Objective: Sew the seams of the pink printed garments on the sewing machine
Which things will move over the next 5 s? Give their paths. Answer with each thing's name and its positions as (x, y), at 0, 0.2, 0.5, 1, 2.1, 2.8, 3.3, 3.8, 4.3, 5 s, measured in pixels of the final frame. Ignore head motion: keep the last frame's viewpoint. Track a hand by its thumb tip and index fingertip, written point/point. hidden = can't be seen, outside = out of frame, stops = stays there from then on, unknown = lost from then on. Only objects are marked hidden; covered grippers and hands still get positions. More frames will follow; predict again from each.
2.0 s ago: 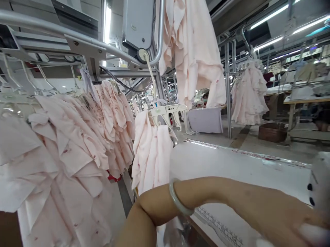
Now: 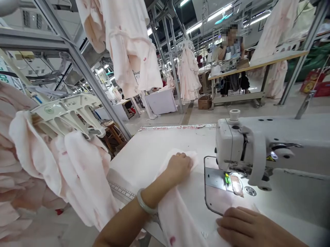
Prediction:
small pink printed fabric piece with ruffle: (175, 209) (179, 216) (184, 238) (188, 226) (190, 231) (186, 226) (188, 225) (187, 225) (187, 225) (194, 210)
left hand: (188, 160)/(190, 160) (202, 187)/(208, 181) (218, 226)/(228, 215) (219, 200)/(229, 197) (218, 196)/(228, 197) (216, 190)/(231, 195) (217, 195)/(231, 198) (212, 184)/(224, 184) (215, 184)/(225, 183) (216, 185)/(216, 175)

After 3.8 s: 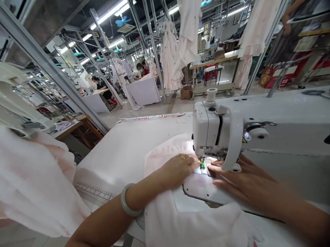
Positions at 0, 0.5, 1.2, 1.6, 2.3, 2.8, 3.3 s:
small pink printed fabric piece with ruffle: (165, 213) (165, 213) (171, 199) (169, 201) (172, 214) (173, 204) (172, 204)
left hand: (190, 169)/(200, 168) (192, 168)/(200, 166) (192, 170)/(193, 160) (199, 181)/(187, 174) (192, 190)/(202, 184) (194, 176)/(203, 175) (192, 177)/(203, 173)
right hand: (214, 180)/(209, 174) (220, 211)/(223, 203) (212, 190)/(205, 176) (208, 211)/(198, 195) (210, 223)/(208, 223) (213, 183)/(205, 180) (215, 185)/(206, 184)

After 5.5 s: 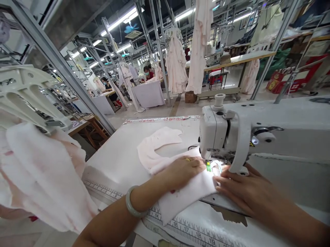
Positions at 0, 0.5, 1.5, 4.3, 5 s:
small pink printed fabric piece with ruffle: (178, 191) (177, 181) (192, 215) hidden hidden
large pink printed garment panel: (52, 178) (52, 178) (52, 178) (133, 230) (155, 224)
left hand: (197, 170)/(205, 170) (181, 154)/(184, 148) (205, 201)/(201, 175) (191, 195)/(201, 186) (174, 129)/(166, 142)

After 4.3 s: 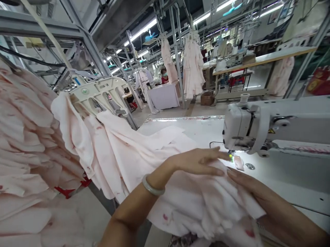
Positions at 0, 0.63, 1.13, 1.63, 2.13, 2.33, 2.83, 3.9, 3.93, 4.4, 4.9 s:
large pink printed garment panel: (178, 185) (194, 183) (187, 179) (190, 172) (180, 155) stops
left hand: (220, 171)/(228, 166) (201, 124)/(194, 134) (222, 166)/(221, 162) (225, 153)/(222, 156) (228, 169)/(225, 168) (227, 165)/(225, 166) (225, 163)/(225, 165) (223, 159)/(222, 161) (223, 159)/(222, 161) (224, 158)/(222, 161) (242, 194)/(241, 182)
right hand: (228, 169)/(214, 166) (245, 186)/(221, 168) (247, 188)/(227, 177) (244, 181)/(231, 174) (248, 185)/(230, 184) (253, 179)/(234, 177) (250, 178)/(235, 173) (256, 177)/(236, 172) (256, 176)/(236, 173) (251, 171)/(237, 168) (251, 213)/(236, 213)

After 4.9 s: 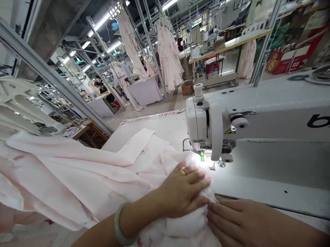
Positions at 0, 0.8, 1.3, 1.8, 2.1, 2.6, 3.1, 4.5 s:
small pink printed fabric piece with ruffle: hidden (201, 220) (200, 214) (200, 219) (200, 219) (200, 225) hidden (208, 219)
large pink printed garment panel: (134, 175) (126, 178) (125, 175) (125, 175) (127, 173) stops
left hand: (210, 201)/(212, 183) (184, 183)/(195, 181) (198, 170)/(193, 166) (193, 169)/(194, 176) (197, 174)/(200, 180) (199, 188)/(202, 187) (200, 183)/(206, 179) (203, 176)/(206, 181)
right hand: (218, 229)/(205, 227) (218, 206)/(203, 209) (211, 180)/(202, 176) (212, 189)/(204, 185) (209, 189)/(199, 183) (216, 209)/(207, 213) unknown

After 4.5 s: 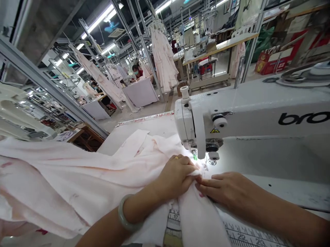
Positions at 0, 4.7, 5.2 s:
large pink printed garment panel: (121, 175) (131, 178) (136, 176)
left hand: (196, 175)/(198, 179) (193, 180)/(191, 187) (202, 179)/(198, 170)
right hand: (205, 187)/(198, 192) outside unknown

